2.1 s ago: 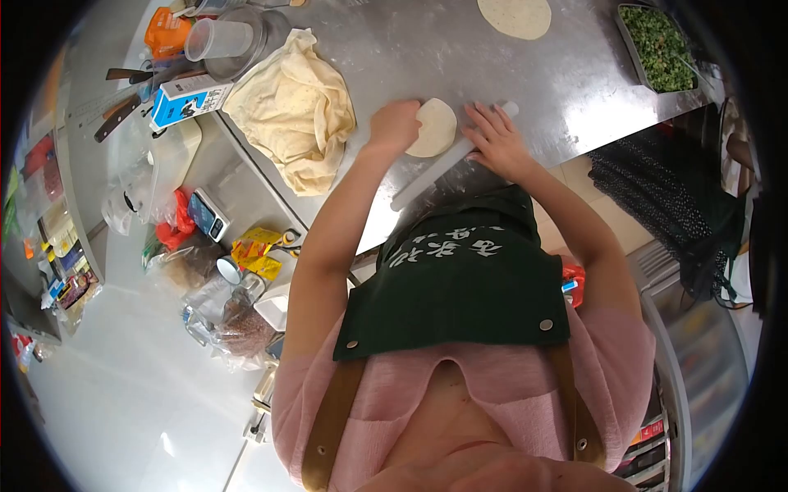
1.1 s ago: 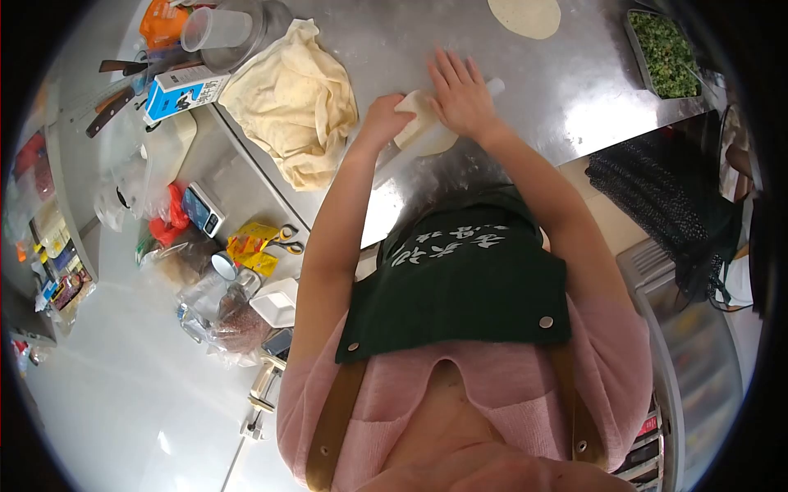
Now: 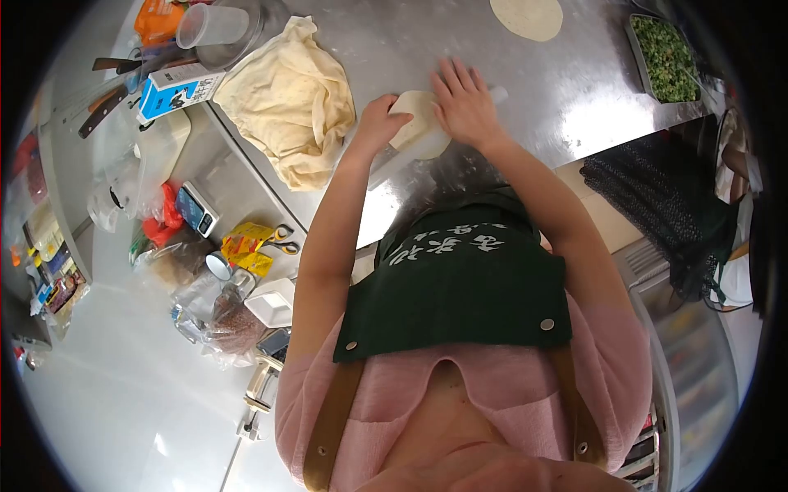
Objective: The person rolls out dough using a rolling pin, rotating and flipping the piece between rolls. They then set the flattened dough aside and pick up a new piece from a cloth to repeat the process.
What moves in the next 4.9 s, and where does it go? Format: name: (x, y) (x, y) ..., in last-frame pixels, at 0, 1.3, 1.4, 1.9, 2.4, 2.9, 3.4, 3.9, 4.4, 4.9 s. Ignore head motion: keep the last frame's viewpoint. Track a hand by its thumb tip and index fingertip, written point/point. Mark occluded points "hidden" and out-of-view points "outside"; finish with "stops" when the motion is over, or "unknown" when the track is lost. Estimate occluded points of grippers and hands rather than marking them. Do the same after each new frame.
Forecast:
round flattened dough piece: (420, 124) (429, 124) (428, 124) (429, 123) (426, 120) (431, 123) (422, 127) (422, 128) (438, 132) (422, 124)
translucent white rolling pin: (437, 138) (439, 129) (442, 135) (452, 164) (446, 146) (460, 167) (434, 142) (424, 129) (463, 177) (438, 153)
left hand: (408, 116)/(404, 100) (421, 123)/(414, 112) (421, 120)/(416, 109) (405, 126)/(400, 121) (403, 115)/(405, 104) (424, 125)/(416, 112) (395, 129)/(394, 116) (406, 122)/(402, 109) (412, 131)/(410, 117) (401, 120)/(399, 105)
right hand: (438, 106)/(438, 76) (436, 96)/(439, 63) (440, 103)/(442, 69) (489, 155)/(480, 139) (460, 117)/(460, 89) (489, 155)/(483, 136) (450, 134)/(444, 106) (424, 94)/(422, 64) (502, 168)/(496, 155) (454, 127)/(455, 99)

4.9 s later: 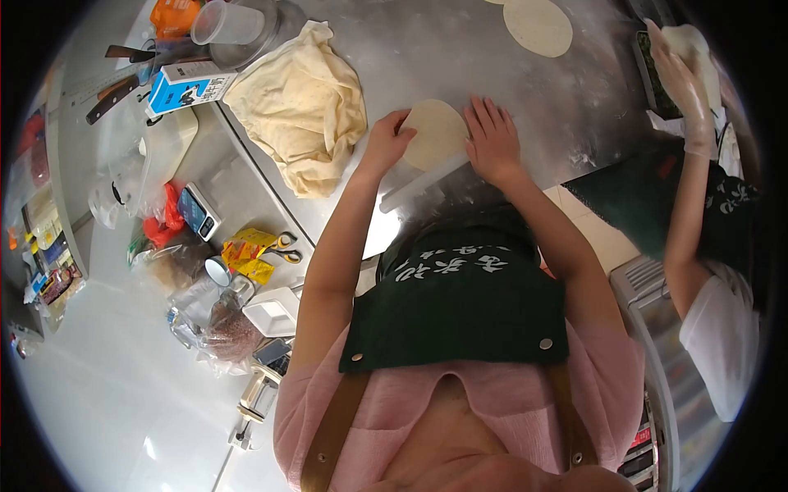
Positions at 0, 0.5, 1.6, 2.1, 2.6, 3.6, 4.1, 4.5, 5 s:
round flattened dough piece: (433, 135) (442, 138) (448, 142) (451, 143) (444, 123) (447, 134) (442, 126) (443, 128) (441, 133)
translucent white rolling pin: (448, 165) (457, 175) (455, 148) (475, 189) (460, 138) (469, 178) (454, 158) (458, 161) (465, 161)
left hand: (413, 131)/(410, 116) (431, 140)/(427, 126) (437, 138)/(436, 128) (436, 137)/(433, 127) (426, 124)/(428, 116) (431, 130)/(425, 123) (420, 123)/(423, 114) (434, 121)/(432, 109) (415, 134)/(415, 126)
right hand: (465, 139)/(467, 111) (483, 166)/(480, 144) (465, 139)/(469, 106) (516, 187)/(513, 173) (469, 117)/(470, 91) (512, 171)/(506, 156) (473, 126)/(475, 96) (476, 146)/(477, 114) (495, 154)/(490, 138)

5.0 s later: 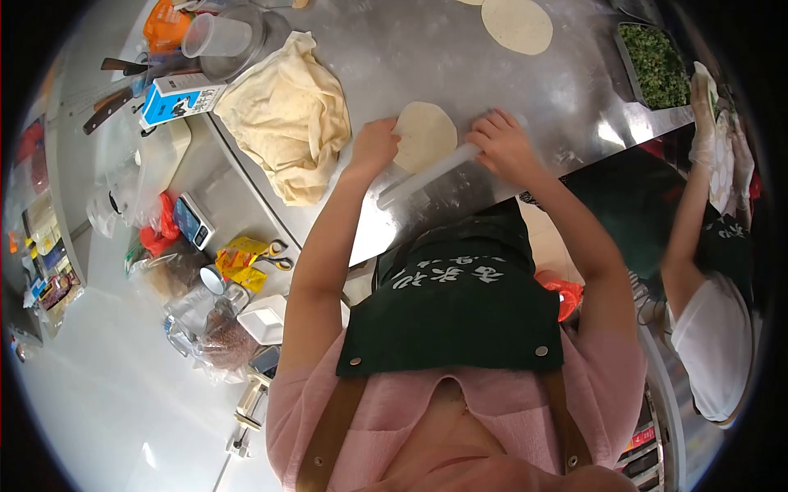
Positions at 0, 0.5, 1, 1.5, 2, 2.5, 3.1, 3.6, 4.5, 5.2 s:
round flattened dough piece: (424, 137) (420, 136) (424, 137) (428, 143) (422, 142) (435, 150) (420, 141) (418, 141) (426, 145) (422, 147)
translucent white rolling pin: (447, 164) (433, 147) (441, 157) (470, 178) (442, 171) (456, 190) (435, 162) (434, 154) (461, 176) (433, 141)
left hand: (398, 138)/(397, 131) (404, 125)/(402, 113) (409, 132)/(404, 123) (404, 151)/(401, 140) (409, 133)/(407, 123) (421, 151)/(421, 140) (397, 142)/(398, 130) (407, 126)/(405, 116) (399, 147)/(395, 138) (411, 135)/(410, 125)
right hand: (478, 155)/(472, 139) (433, 111)/(432, 79) (438, 126)/(438, 93) (499, 175)/(497, 159) (458, 150)/(461, 120) (485, 181)/(479, 161) (452, 142)/(447, 119) (438, 123)/(439, 92) (493, 166)/(485, 152) (427, 111)/(427, 77)

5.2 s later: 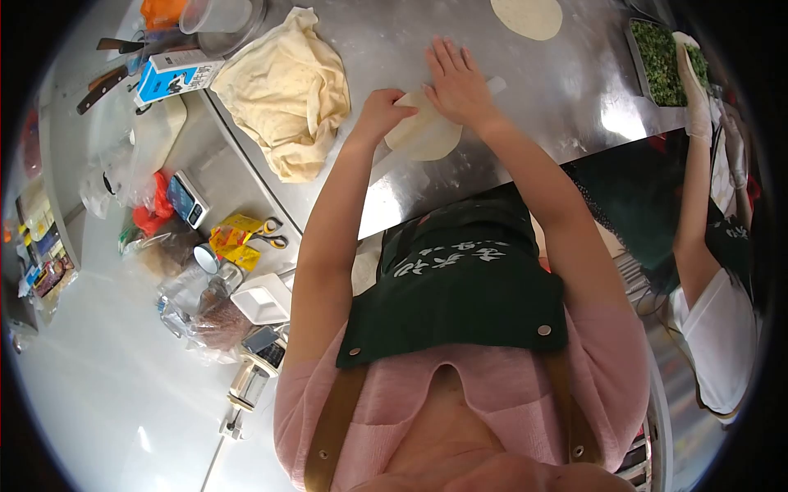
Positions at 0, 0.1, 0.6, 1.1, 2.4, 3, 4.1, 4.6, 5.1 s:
round flattened dough piece: (424, 125) (423, 126) (424, 120) (421, 113) (423, 115) (438, 122) (433, 112) (443, 134) (421, 123)
translucent white rolling pin: (435, 119) (438, 137) (472, 162) (437, 141) (441, 148) (454, 168) (436, 113) (472, 176) (437, 148)
left hand: (412, 112)/(412, 103) (412, 114)/(411, 104) (396, 119)/(393, 112) (398, 107)/(398, 93) (408, 96)/(402, 89) (420, 123)/(423, 116) (421, 91)/(417, 86) (424, 123)/(422, 116) (396, 120)/(398, 108)
right hand: (430, 89)/(431, 55) (440, 103)/(440, 69) (503, 158)/(497, 143) (452, 109)/(452, 81) (456, 119)/(461, 92) (482, 160)/(479, 142) (438, 78)/(441, 44) (505, 170)/(503, 156) (451, 120)/(454, 92)

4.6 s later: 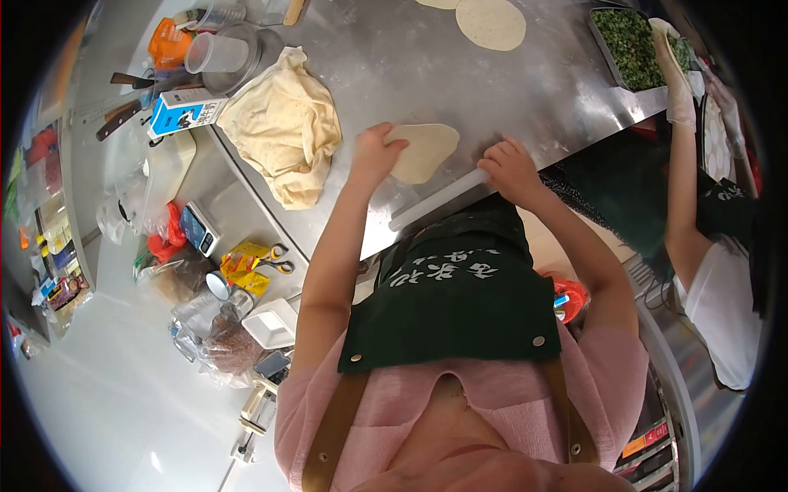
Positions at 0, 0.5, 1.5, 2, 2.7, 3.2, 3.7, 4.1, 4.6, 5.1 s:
round flattened dough piece: (422, 151) (406, 144) (408, 144) (405, 146) (420, 150) (408, 140) (413, 142) (412, 147) (407, 138) (414, 141)
translucent white rolling pin: (457, 188) (421, 165) (440, 179) (421, 172) (456, 193) (421, 160) (422, 157) (451, 190) (425, 162) (433, 168)
left hand: (404, 143)/(402, 137) (382, 144)/(384, 133) (380, 150)/(380, 140) (382, 142)/(383, 129) (412, 149)/(406, 141) (387, 140)/(383, 127) (401, 136)/(399, 125) (394, 145)/(389, 135) (390, 134)/(391, 126) (405, 138)/(400, 124)
right hand: (487, 180)/(483, 165) (432, 139)/(431, 112) (479, 166)/(472, 152) (437, 148)/(437, 118) (494, 186)/(487, 170) (442, 141)/(437, 120) (435, 133)/(432, 103) (487, 182)/(481, 167) (438, 135)/(436, 106) (450, 151)/(445, 124)

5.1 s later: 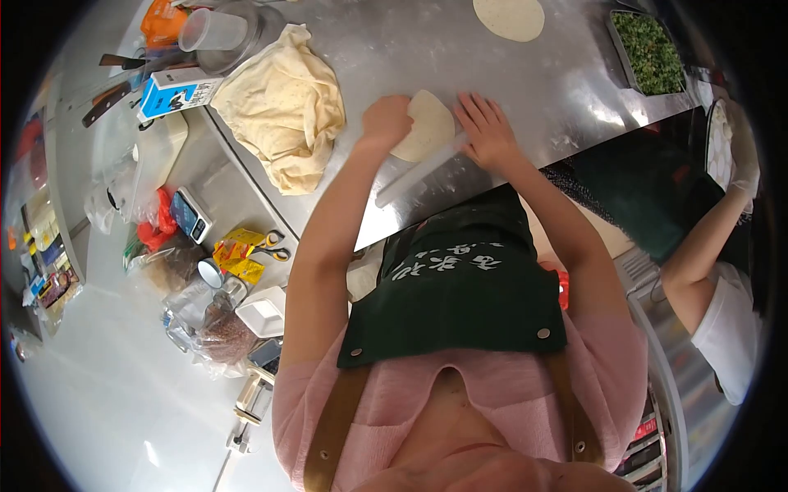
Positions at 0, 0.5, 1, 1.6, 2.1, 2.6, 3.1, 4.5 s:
round flattened dough piece: (422, 127) (420, 128) (415, 128) (436, 141) (418, 132) (428, 137) (420, 125) (416, 123)
translucent white rolling pin: (443, 156) (443, 154) (427, 136) (463, 182) (435, 157) (448, 176) (438, 155) (432, 141)
left hand: (414, 123)/(408, 109) (396, 132)/(392, 119) (400, 112)/(398, 102) (413, 135)/(410, 127) (399, 130)/(398, 118) (415, 136)/(409, 126) (392, 133)/(389, 120) (398, 129)/(392, 115)
right hand: (461, 140)/(458, 112) (477, 147)/(469, 129) (432, 93)/(430, 63) (502, 175)/(497, 159) (454, 128)/(457, 100) (475, 166)/(473, 146) (466, 150)/(463, 131) (453, 131)/(446, 110)

